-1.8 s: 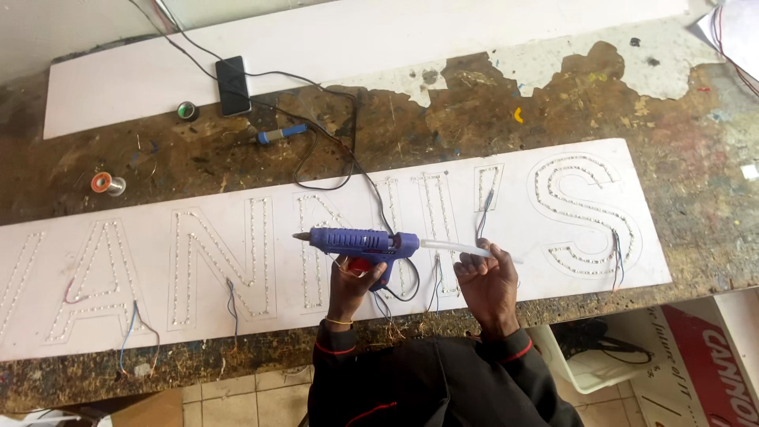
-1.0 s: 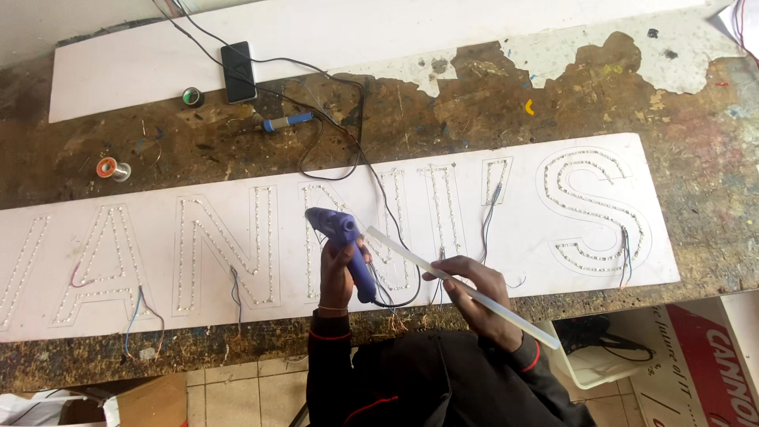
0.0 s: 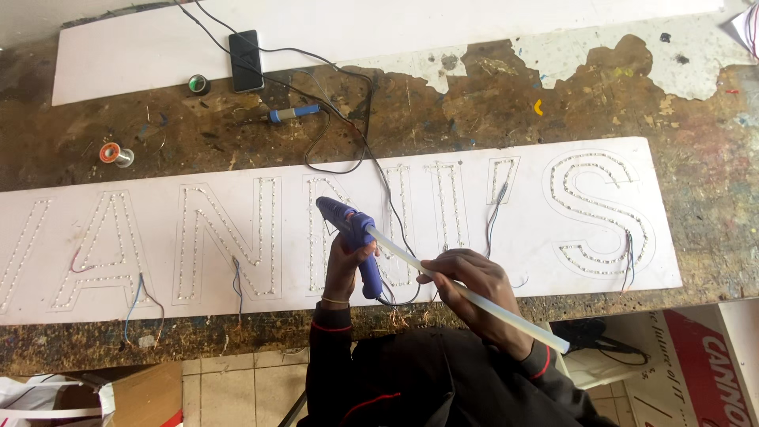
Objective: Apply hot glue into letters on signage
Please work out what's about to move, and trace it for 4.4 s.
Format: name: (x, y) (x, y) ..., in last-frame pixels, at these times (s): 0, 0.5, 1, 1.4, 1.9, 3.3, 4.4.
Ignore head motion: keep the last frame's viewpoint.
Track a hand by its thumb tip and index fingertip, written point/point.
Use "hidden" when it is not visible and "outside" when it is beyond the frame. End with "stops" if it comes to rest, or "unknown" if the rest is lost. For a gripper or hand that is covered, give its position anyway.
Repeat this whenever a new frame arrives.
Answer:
blue hot glue gun: (355, 230) (355, 238) (400, 244) (399, 243) (404, 234) (391, 226) (391, 225)
long translucent glue stick: (466, 293) (484, 265) (496, 259) (500, 263) (516, 268) (525, 270) (535, 266)
left hand: (373, 246)/(365, 228) (354, 240)/(370, 239) (407, 261)/(411, 261) (409, 265)/(410, 257) (414, 257)/(418, 258) (414, 252)/(404, 234) (424, 256)/(400, 236)
right hand: (432, 277)/(422, 271) (464, 251)/(467, 243) (483, 243)/(490, 239) (479, 245)/(484, 244) (497, 248)/(490, 244) (479, 243)/(472, 248) (510, 255)/(490, 248)

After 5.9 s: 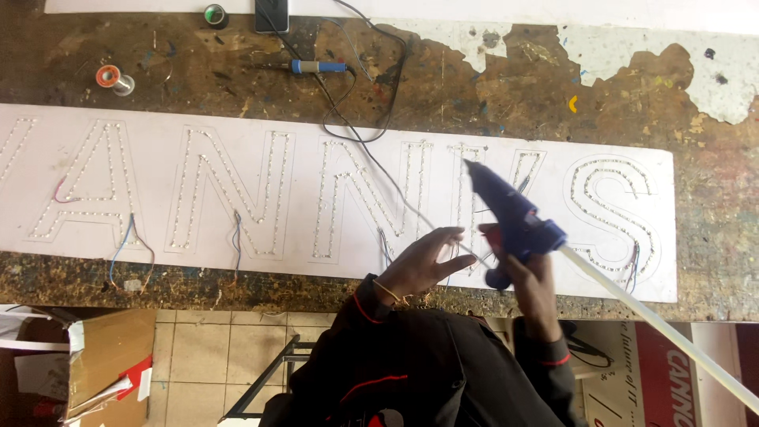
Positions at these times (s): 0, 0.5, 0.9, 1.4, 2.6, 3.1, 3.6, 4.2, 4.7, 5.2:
blue hot glue gun: (515, 221) (555, 228) (587, 234) (594, 233) (605, 213) (568, 195) (619, 194) (706, 100) hidden hidden
long translucent glue stick: (658, 323) (692, 287) (711, 311) (715, 307) (719, 288) (673, 291) (699, 302) outside hidden hidden
blue-handled soldering iron: (310, 66) (310, 66) (310, 66) (310, 66) (302, 83) (371, 63) (494, 22) (446, 4) (429, 106) (548, 44)
left hand: (474, 260)/(464, 232) (474, 243)/(469, 220) (438, 256)/(424, 236) (395, 157)/(395, 147) (350, 87)/(327, 92) (400, 116)/(390, 110) (468, 80)/(467, 80) (383, 64)/(386, 45) (383, 141)/(388, 127) (502, 87)/(503, 74)
right hand: (489, 238)/(490, 231) (531, 224)/(536, 237) (579, 243)/(572, 252) (586, 244)/(580, 246) (596, 219)/(589, 216) (561, 216)/(558, 203) (611, 213)/(602, 197) (699, 124)/(681, 104) unknown

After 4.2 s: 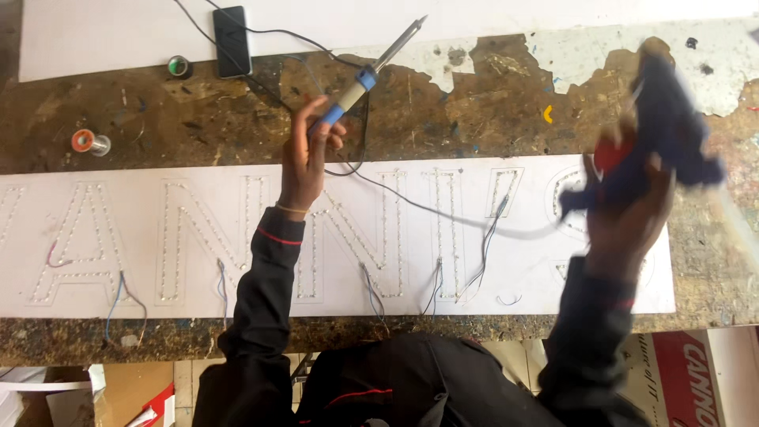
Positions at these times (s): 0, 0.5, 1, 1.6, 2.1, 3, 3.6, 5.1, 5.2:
blue hot glue gun: (658, 128) hidden hidden (618, 307) (640, 243) (616, 223) (599, 219) outside (742, 255)
long translucent glue stick: (738, 231) hidden hidden outside (654, 353) (652, 329) (650, 325) hidden outside
blue-handled soldering iron: (355, 93) (362, 182) (479, 98) (516, 83) (566, 56) (596, 65) stops
left hand: (323, 127)/(326, 104) (338, 197)/(345, 179) (453, 126)/(456, 109) (478, 90)/(490, 79) (529, 70)/(542, 61) (532, 112)/(552, 87) (492, 80)/(497, 69) (453, 251)/(454, 249) (466, 253)/(468, 249)

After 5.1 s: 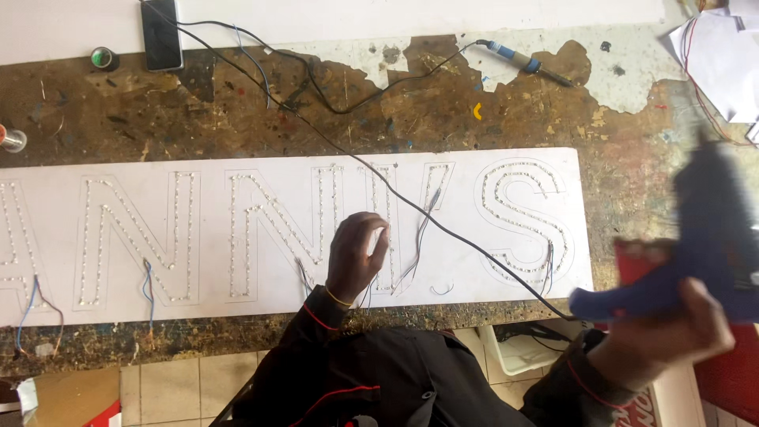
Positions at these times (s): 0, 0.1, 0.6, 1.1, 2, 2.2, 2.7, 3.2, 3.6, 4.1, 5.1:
blue hot glue gun: (709, 243) (631, 224) (496, 203) (485, 199) (486, 196) (487, 195) (490, 195) (487, 202) (488, 204) (490, 202) (494, 210)
long translucent glue stick: hidden (737, 313) (655, 201) (631, 184) (632, 184) (633, 188) (636, 197) (634, 202) (634, 208) (631, 213) (643, 248)
thin blue and dark wire lead: (422, 228) (422, 228) (422, 228) (431, 206) (432, 206) (433, 204) (434, 204) (431, 206) stops
left hand: (384, 230)/(385, 227) (397, 231)/(399, 227) (450, 237)/(436, 235) (447, 237)/(435, 224) (445, 243)/(435, 229) (444, 242)/(435, 229) (444, 243)/(435, 230) (444, 243)/(435, 231) (444, 243)/(435, 231) (445, 244)/(435, 232) (431, 235)/(419, 232)
right hand: (680, 280)/(656, 256) (607, 250)/(606, 255) (493, 206)/(489, 216) (481, 198)/(480, 210) (485, 192)/(483, 206) (487, 193)/(485, 205) (489, 195)/(486, 207) (486, 202)/(484, 215) (487, 205)/(484, 217) (489, 201)/(487, 212) (495, 215)/(484, 216)

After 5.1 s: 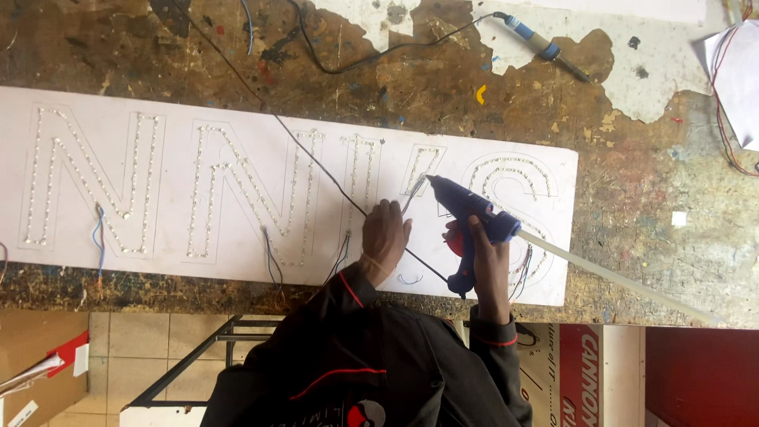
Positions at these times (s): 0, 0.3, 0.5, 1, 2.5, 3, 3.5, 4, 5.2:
blue hot glue gun: (472, 211) (474, 222) (460, 225) (457, 220) (458, 223) (452, 222) (451, 217) (452, 218) (458, 194)
long translucent glue stick: (617, 278) (619, 288) (601, 275) (593, 264) (594, 269) (585, 268) (581, 262) (582, 267) (592, 227)
left hand: (408, 223)/(396, 219) (401, 213)/(395, 207) (395, 203)/(394, 194) (399, 207)/(398, 201) (402, 214)/(400, 195) (400, 210)/(397, 193) (398, 209)/(397, 194) (400, 210)/(399, 195) (400, 227)/(398, 226)
right hand: (472, 216)/(462, 215) (472, 224)/(464, 226) (459, 225)/(451, 229) (453, 223)/(446, 229) (454, 227)/(449, 231) (449, 224)/(445, 226) (447, 221)/(443, 223) (448, 222)/(444, 225) (455, 193)/(449, 204)

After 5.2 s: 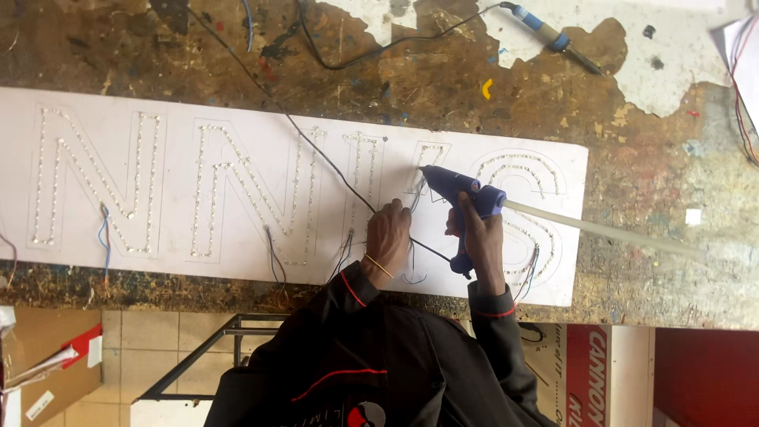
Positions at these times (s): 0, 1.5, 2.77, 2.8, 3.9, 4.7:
blue hot glue gun: (464, 193) (470, 182) (476, 195) (476, 194) (491, 217) (542, 273)
long translucent glue stick: (602, 229) (597, 238) (607, 255) (607, 255) (605, 316) (600, 406)
left hand: (404, 225)/(402, 225) (401, 229)/(404, 231) (402, 229)/(405, 232) (402, 229)/(405, 232) (403, 236)/(406, 236) (399, 255)/(404, 244)
right hand: (460, 192)/(454, 203) (468, 183)/(461, 188) (479, 193)/(472, 198) (478, 193)/(471, 198) (489, 218)/(480, 219) (520, 274)/(523, 268)

